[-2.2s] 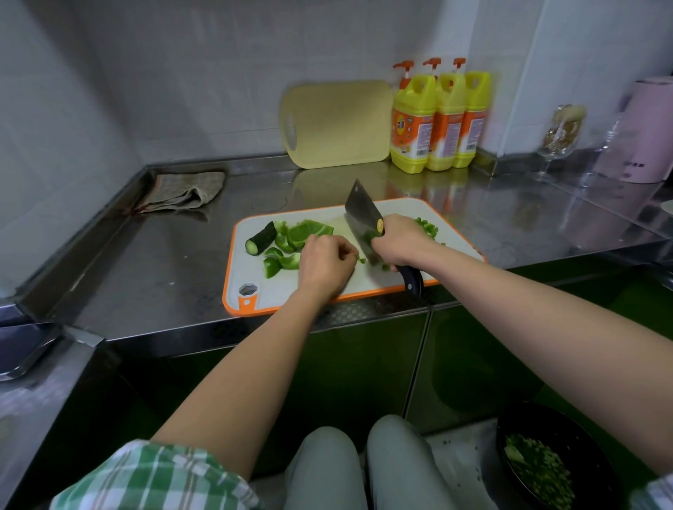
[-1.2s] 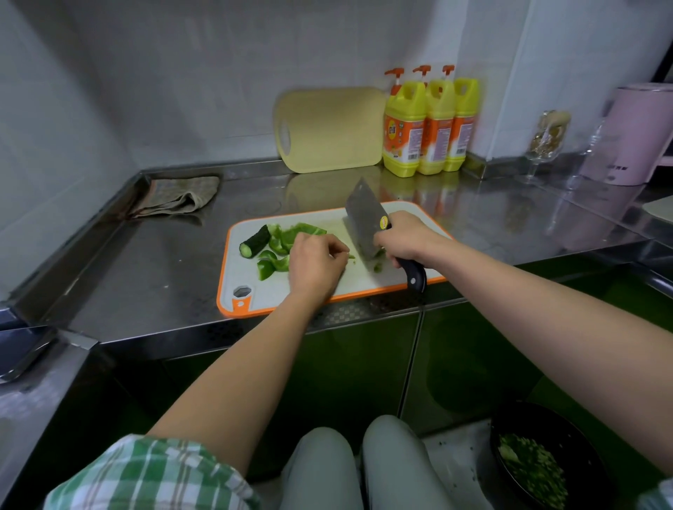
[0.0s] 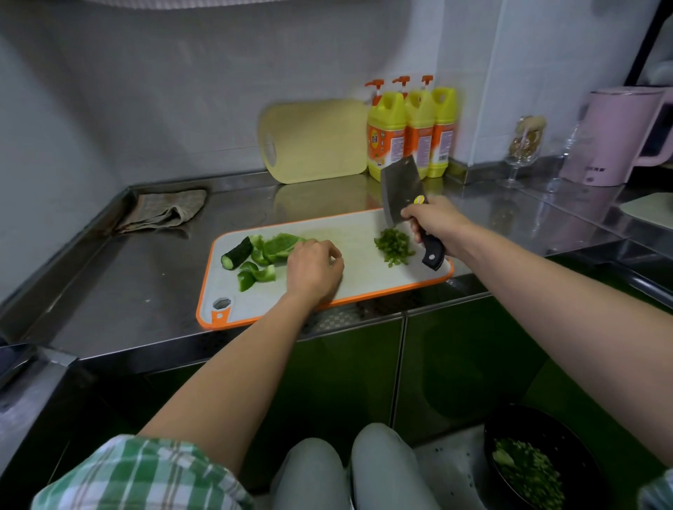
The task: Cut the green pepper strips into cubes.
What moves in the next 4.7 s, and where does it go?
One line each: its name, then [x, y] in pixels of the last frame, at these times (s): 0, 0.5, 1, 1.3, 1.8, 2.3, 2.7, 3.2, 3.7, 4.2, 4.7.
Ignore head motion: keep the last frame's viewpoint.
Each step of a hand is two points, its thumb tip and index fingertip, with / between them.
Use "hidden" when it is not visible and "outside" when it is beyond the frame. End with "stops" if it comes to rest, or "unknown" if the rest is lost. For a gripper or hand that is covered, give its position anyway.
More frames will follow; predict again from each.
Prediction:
cleaver with black handle: [406, 197] [427, 214] [407, 198] [352, 215] [359, 233] [356, 232] [349, 232] [348, 230] [355, 211] [362, 205] [339, 213]
left hand: [337, 256]/[336, 255] [365, 257]/[367, 256] [363, 236]/[365, 245] [361, 218]/[370, 229] [349, 235]/[361, 234] [339, 232]/[349, 230] [336, 230]/[349, 231] [332, 229]/[344, 231] [348, 212]/[356, 225] [354, 208]/[361, 226] [338, 213]/[345, 231]
right hand: [405, 216]/[410, 217] [436, 233]/[436, 238] [407, 219]/[419, 219] [366, 244]/[372, 232] [364, 237]/[362, 216] [379, 229]/[379, 217] [374, 228]/[364, 215] [374, 225]/[375, 215] [391, 197]/[358, 220] [397, 195]/[357, 227] [357, 239]/[362, 236]

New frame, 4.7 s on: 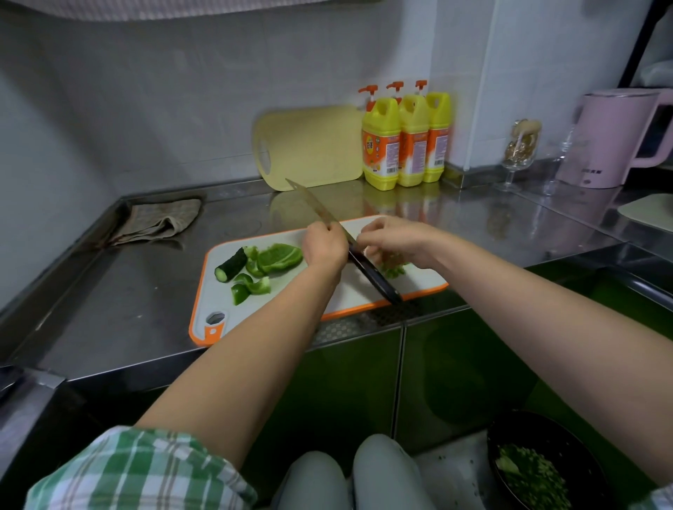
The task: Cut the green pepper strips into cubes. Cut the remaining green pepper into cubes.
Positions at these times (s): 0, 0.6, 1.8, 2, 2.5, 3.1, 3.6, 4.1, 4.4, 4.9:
cleaver with black handle: [334, 223] [363, 251] [347, 242] [347, 238] [347, 238] [343, 235] [333, 241] [334, 239] [338, 231] [339, 246]
large green pepper piece: [280, 258] [280, 258] [302, 256] [328, 266] [328, 264] [323, 262] [329, 269] [331, 262] [321, 260] [321, 260]
left hand: [333, 223]/[340, 240] [324, 246]/[331, 253] [293, 257]/[299, 248] [323, 277]/[329, 268] [330, 279]/[313, 244] [328, 278]/[307, 241] [324, 268]/[312, 252] [338, 283]/[319, 245] [331, 272]/[310, 237] [331, 273]/[309, 238]
right hand: [352, 249]/[358, 246] [378, 263]/[381, 261] [362, 258]/[365, 270] [361, 254]/[367, 266] [359, 254]/[365, 265] [360, 251]/[365, 266] [353, 254]/[356, 264] [353, 255]/[355, 264] [356, 238]/[354, 247] [355, 251]/[361, 262]

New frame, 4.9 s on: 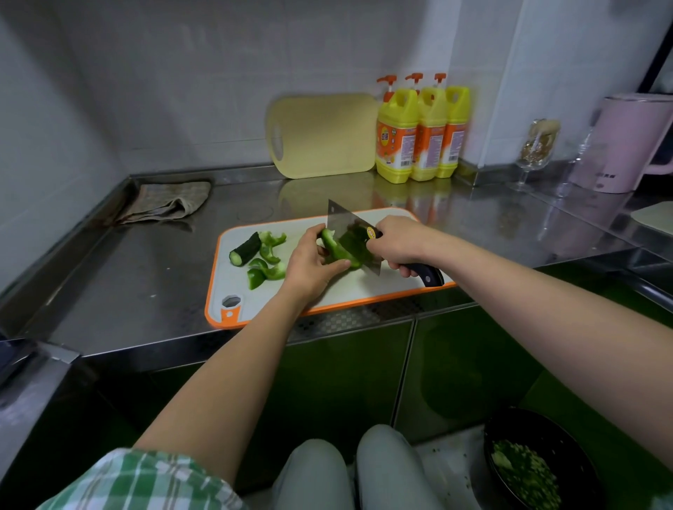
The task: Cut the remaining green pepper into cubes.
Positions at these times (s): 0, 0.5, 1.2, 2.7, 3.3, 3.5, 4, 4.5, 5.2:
cleaver with black handle: [360, 236] [358, 236] [357, 228] [344, 233] [352, 224] [351, 228] [352, 233] [342, 234] [351, 234]
right hand: [376, 241]/[380, 252] [377, 247]/[380, 256] [372, 240]/[375, 249] [364, 251]/[368, 261] [370, 235]/[373, 245] [370, 236]/[370, 245] [371, 244]/[373, 252] [363, 252]/[367, 261] [370, 245]/[373, 253]

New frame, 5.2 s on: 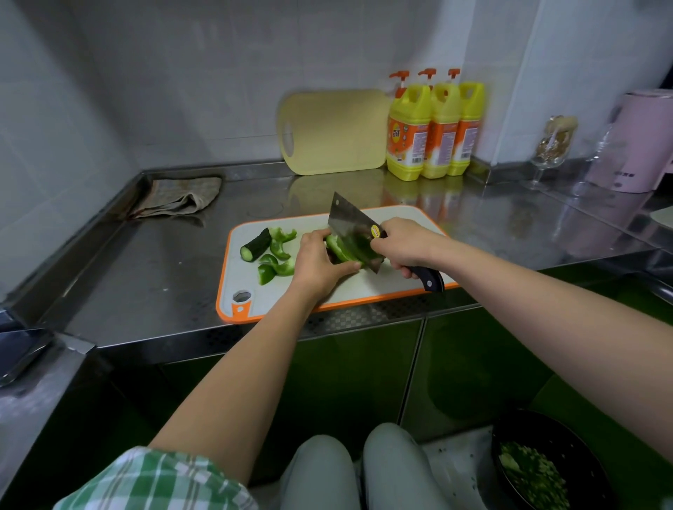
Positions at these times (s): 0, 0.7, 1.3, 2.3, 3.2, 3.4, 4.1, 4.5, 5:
cleaver with black handle: [362, 231] [362, 234] [348, 227] [356, 236] [360, 221] [372, 212] [396, 218] [394, 225] [388, 229]
large green pepper piece: [343, 249] [343, 250] [343, 253] [342, 255] [339, 255] [334, 256] [365, 252] stops
left hand: [360, 264]/[329, 232] [361, 268]/[332, 237] [353, 274]/[329, 235] [351, 271]/[326, 236] [350, 271]/[323, 239] [340, 265]/[319, 235] [371, 250]/[367, 244] [369, 254]/[366, 248] [367, 255]/[364, 249]
right hand: [382, 242]/[384, 250] [382, 250]/[384, 260] [368, 247]/[369, 250] [379, 254]/[381, 264] [377, 238]/[380, 248] [392, 226]/[391, 235] [412, 230]/[412, 240] [414, 232]/[418, 240] [404, 244]/[406, 251]

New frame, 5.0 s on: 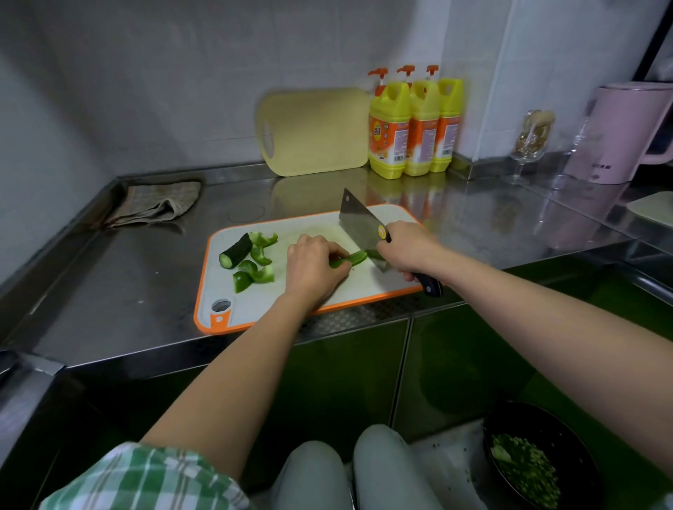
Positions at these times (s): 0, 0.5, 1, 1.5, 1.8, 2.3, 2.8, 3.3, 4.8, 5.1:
cleaver with black handle: [369, 230] [367, 235] [364, 226] [360, 230] [362, 230] [362, 222] [358, 233] [359, 236] [357, 236] [357, 221]

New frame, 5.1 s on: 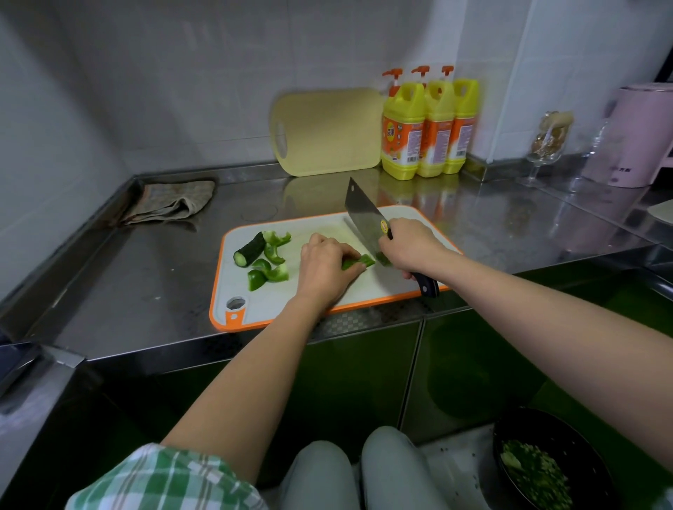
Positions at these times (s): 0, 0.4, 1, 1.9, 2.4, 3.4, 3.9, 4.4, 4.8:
cleaver with black handle: [371, 222] [373, 235] [371, 234] [364, 233] [367, 235] [363, 234] [366, 238] [362, 223] [358, 233]
right hand: [390, 238]/[392, 248] [394, 248]/[396, 259] [394, 243]/[397, 254] [386, 249]/[388, 261] [388, 245]/[393, 257] [385, 248]/[388, 258] [388, 246]/[391, 260] [381, 240]/[384, 253] [381, 248]/[383, 260]

